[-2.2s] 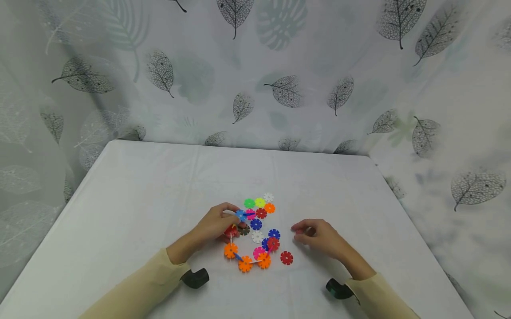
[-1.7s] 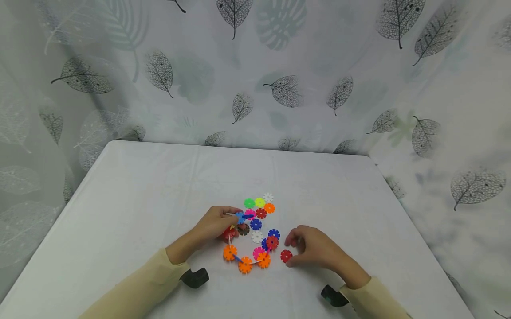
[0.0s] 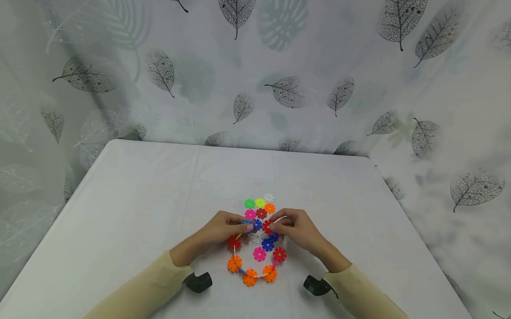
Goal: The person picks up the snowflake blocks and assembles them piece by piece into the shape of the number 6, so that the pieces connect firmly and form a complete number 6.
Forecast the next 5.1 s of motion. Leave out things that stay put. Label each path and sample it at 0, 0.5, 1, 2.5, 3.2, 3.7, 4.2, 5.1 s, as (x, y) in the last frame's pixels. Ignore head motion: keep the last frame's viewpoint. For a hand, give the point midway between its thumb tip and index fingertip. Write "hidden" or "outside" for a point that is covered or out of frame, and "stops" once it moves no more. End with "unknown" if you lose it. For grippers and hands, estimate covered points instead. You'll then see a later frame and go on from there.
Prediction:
red snowflake block: (268, 227) (268, 227) (266, 227) (261, 227) (259, 227) stops
right hand: (271, 225) (271, 225) (269, 224) (285, 199) (284, 215) (276, 235) (278, 232) (271, 233)

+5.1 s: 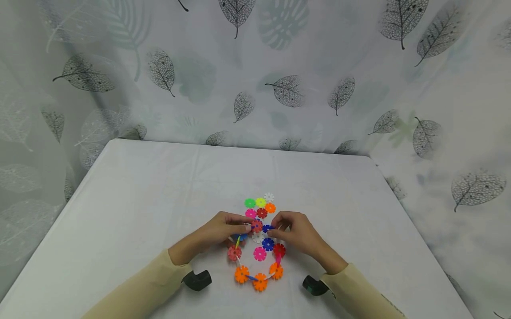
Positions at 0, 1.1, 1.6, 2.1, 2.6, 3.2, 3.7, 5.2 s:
orange snowflake block: (271, 207) (271, 207) (271, 207) (271, 207) (270, 207) (270, 207) (273, 213) (271, 232)
left hand: (254, 226) (256, 231) (252, 229) (251, 230) (250, 235) (254, 233) (254, 238) (255, 232)
right hand: (271, 232) (268, 235) (270, 222) (280, 199) (276, 208) (274, 209) (275, 214) (275, 229)

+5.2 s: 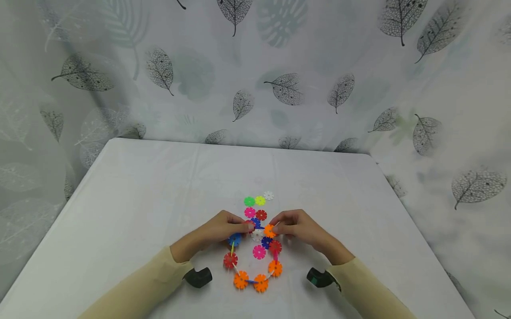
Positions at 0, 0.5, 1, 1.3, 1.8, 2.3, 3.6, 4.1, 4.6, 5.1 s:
red snowflake block: (248, 228) (247, 230) hidden hidden hidden hidden (238, 233) (240, 230) (241, 230) hidden
orange snowflake block: (270, 230) (270, 230) (268, 233) (266, 232) (265, 233) (265, 231) (265, 227) (265, 228) (260, 226) (259, 227)
right hand: (274, 228) (273, 228) (271, 229) (270, 229) (270, 228) (269, 227) (267, 219) (267, 225) (263, 222) (262, 223)

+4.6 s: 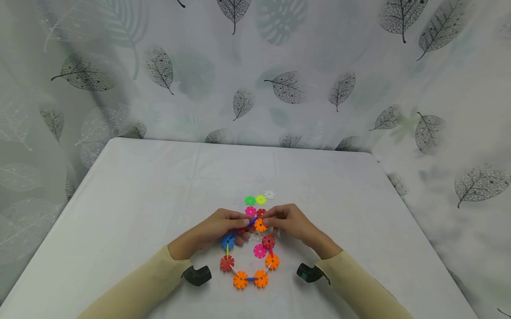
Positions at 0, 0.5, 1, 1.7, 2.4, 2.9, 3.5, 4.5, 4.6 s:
red snowflake block: (261, 213) (261, 213) (261, 213) (261, 213) (261, 213) (262, 215) (263, 222) (259, 228) (259, 229)
right hand: (264, 221) (262, 222) (260, 220) (262, 214) (270, 204) (266, 216) (267, 222) (265, 230) (264, 230)

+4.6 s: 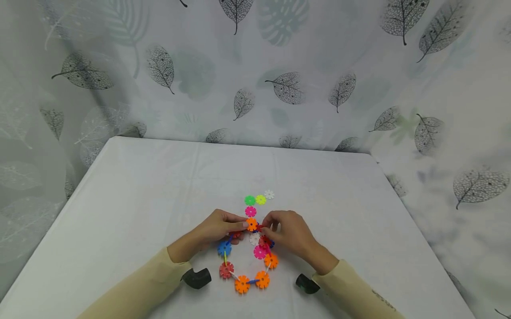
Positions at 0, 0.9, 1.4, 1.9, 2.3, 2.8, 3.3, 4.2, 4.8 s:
left hand: (250, 225) (250, 226) (250, 224) (250, 225) (251, 226) (254, 228) (260, 231) (262, 234) (267, 231)
right hand: (264, 230) (261, 229) (267, 239) (266, 243) (267, 242) (266, 244) (265, 245) (265, 251) (270, 249)

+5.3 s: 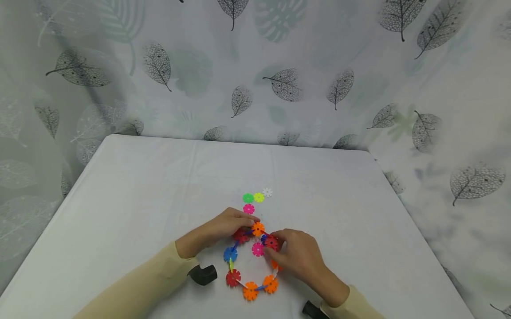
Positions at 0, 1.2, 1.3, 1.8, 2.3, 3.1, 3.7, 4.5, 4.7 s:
multicolored snowflake block chain: (253, 261) (263, 271) (264, 272) (265, 279) (255, 279) (242, 277) (240, 276) stops
red snowflake block: (241, 236) (256, 243) (257, 245) (261, 249) (256, 247) stops
dark blue snowflake block: hidden (266, 241) (267, 243) (271, 250) (266, 248) (261, 254) stops
orange snowflake block: (258, 229) (274, 239) (275, 239) (281, 249) (275, 248) (268, 262) stops
dark blue snowflake block: (265, 239) (265, 239) (265, 239) (265, 239) (265, 239) (265, 239) (267, 240) (268, 233) (265, 226)
left hand: (259, 224) (274, 233) (274, 234) (263, 231) (258, 230) (234, 258) (234, 254) (236, 250) (238, 246)
right hand: (270, 245) (275, 244) (274, 245) (279, 256) (273, 255) (269, 261) (273, 249) (271, 233) (267, 224)

